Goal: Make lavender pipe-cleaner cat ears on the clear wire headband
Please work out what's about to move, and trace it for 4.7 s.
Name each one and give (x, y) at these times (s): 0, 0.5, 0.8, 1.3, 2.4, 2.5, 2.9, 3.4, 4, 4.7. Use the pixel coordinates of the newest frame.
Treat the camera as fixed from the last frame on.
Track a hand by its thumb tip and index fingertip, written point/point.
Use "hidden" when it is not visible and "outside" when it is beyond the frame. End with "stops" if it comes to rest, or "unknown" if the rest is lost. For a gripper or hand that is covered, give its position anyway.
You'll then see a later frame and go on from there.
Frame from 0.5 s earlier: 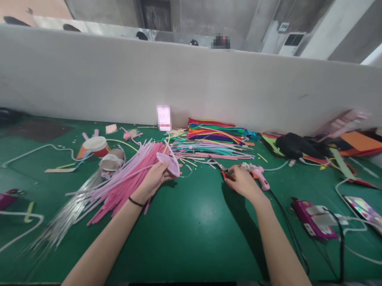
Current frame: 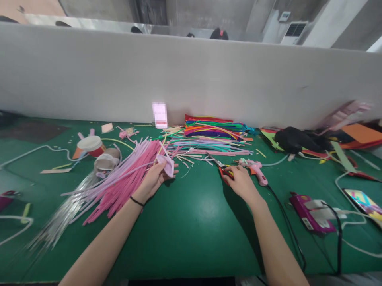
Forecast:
clear wire headband with lavender pipe-cleaner ear: (167, 165) (163, 162) (166, 163) (166, 159) (172, 157) stops
scissors with red and yellow handles: (226, 171) (229, 174) (228, 168) (201, 179) (196, 186) stops
left hand: (167, 163)/(172, 162) (165, 163)/(170, 160) (167, 164)/(171, 160) (169, 164)/(170, 164) (173, 172)/(176, 160) (174, 171)/(176, 160) stops
right hand: (226, 176)/(226, 171) (225, 175)/(229, 166) (220, 168)/(224, 163) (197, 193)/(201, 171) (194, 191)/(198, 176) (193, 192)/(197, 177) (190, 195)/(195, 180) (189, 193)/(193, 179) (190, 191)/(200, 185) (190, 190)/(201, 190)

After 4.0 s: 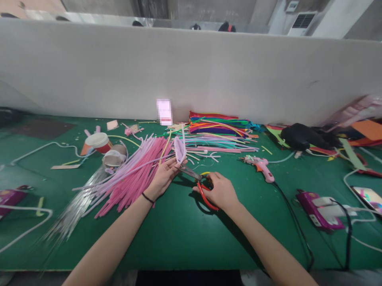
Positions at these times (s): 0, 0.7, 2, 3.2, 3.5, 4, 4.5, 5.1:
clear wire headband with lavender pipe-cleaner ear: (180, 151) (179, 150) (181, 154) (180, 154) (191, 162) (196, 165) stops
scissors with red and yellow handles: (201, 182) (201, 183) (208, 175) (203, 186) stops
left hand: (182, 165)/(183, 156) (182, 165)/(183, 156) (182, 163)/(181, 164) (178, 169)/(176, 164) (185, 176)/(186, 172) (189, 177)/(184, 183) stops
right hand: (197, 187)/(207, 181) (197, 186)/(207, 185) (205, 176)/(215, 179) (207, 186)/(205, 164) (207, 178)/(204, 164) (210, 174)/(204, 172) (209, 176)/(203, 173) (209, 177)/(203, 173)

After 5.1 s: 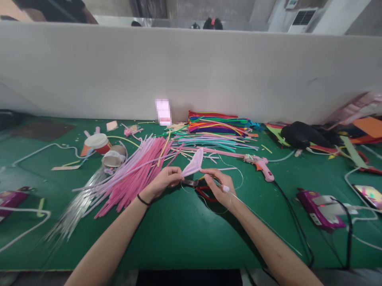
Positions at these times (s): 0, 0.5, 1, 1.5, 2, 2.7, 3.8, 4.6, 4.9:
clear wire headband with lavender pipe-cleaner ear: (195, 164) (207, 148) (202, 148) (203, 165) (194, 174) (193, 176) (194, 173) (184, 173) (183, 173)
left hand: (185, 177)/(181, 181) (178, 161)/(189, 162) (182, 167)/(187, 169) (187, 173)/(192, 176) (189, 181)/(189, 178) (188, 180)/(189, 177) (194, 180)/(194, 178) (196, 178)/(193, 185) (196, 178)/(193, 187)
right hand: (207, 177)/(201, 173) (203, 181)/(206, 159) (205, 175)/(204, 162) (210, 170)/(209, 168) (199, 182)/(197, 170) (196, 186)/(195, 175) (199, 177)/(198, 171) (199, 179)/(198, 179) (198, 179)/(199, 181)

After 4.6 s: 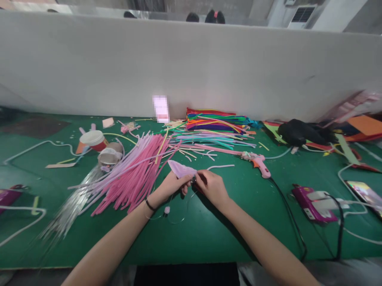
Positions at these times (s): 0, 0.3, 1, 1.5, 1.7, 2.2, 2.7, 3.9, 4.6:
clear wire headband with lavender pipe-cleaner ear: (181, 170) (181, 170) (165, 161) (158, 158) (156, 158) (158, 157) (158, 158) (161, 162) (164, 163)
scissors with red and yellow handles: (196, 184) (196, 184) (196, 181) (199, 179) (199, 178) (220, 168) (216, 166) (193, 174) (195, 173)
left hand: (193, 175)/(190, 182) (193, 175)/(191, 184) (178, 164)/(178, 168) (170, 158)/(171, 161) (169, 158)/(170, 161) (171, 159)/(173, 157) (172, 159)/(174, 155) (177, 164)/(179, 160) (177, 164)/(179, 159)
right hand: (197, 176)/(195, 176) (196, 176)/(196, 178) (201, 185)/(199, 171) (202, 191)/(200, 175) (208, 186)/(202, 173) (214, 166)/(217, 168) (206, 172)/(212, 163) (195, 181)/(196, 167) (197, 177)/(197, 166)

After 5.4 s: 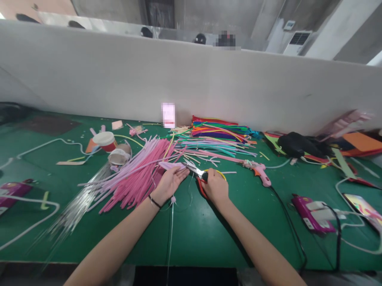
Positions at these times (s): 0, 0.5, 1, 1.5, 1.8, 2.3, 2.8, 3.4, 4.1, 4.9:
clear wire headband with lavender pipe-cleaner ear: (171, 166) (171, 167) (170, 166) (180, 167) (184, 170) (185, 171) (184, 172) (186, 174) (187, 174) (198, 166)
scissors with red and yellow handles: (202, 176) (201, 177) (199, 177) (208, 165) (211, 166) stops
left hand: (181, 169)/(183, 166) (181, 169)/(183, 166) (180, 168)/(182, 164) (187, 170)/(189, 171) (192, 174)/(194, 176) (194, 175)/(194, 178) (194, 175)/(194, 179) (195, 179)/(195, 181) (194, 179)/(192, 182) (193, 176)/(193, 180)
right hand: (200, 177)/(208, 175) (200, 178)/(206, 174) (197, 178)/(205, 177) (208, 172)/(207, 169) (201, 173)/(199, 179) (201, 176)/(200, 181) (201, 177)/(200, 182) (200, 181)/(202, 185) (200, 180)/(202, 184) (213, 164)/(205, 167)

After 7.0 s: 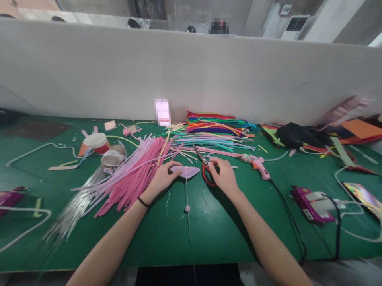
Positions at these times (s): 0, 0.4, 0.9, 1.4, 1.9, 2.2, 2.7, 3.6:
clear wire headband with lavender pipe-cleaner ear: (186, 172) (183, 173) (183, 173) (190, 163) (193, 159) (196, 162) (196, 168) (194, 176)
scissors with red and yellow handles: (206, 164) (207, 162) (226, 151) stops
left hand: (181, 170)/(182, 166) (190, 183)/(190, 171) (182, 179)/(185, 167) (188, 170)/(185, 157) (189, 170)/(188, 164) (176, 161)/(181, 161) (181, 168)/(182, 163) (185, 175)/(185, 176)
right hand: (208, 167)/(208, 164) (214, 172)/(211, 161) (233, 157)/(233, 149) (233, 155)/(229, 149) (204, 163)/(204, 168) (208, 164)/(206, 170) (219, 163)/(217, 163) (197, 183)/(195, 182)

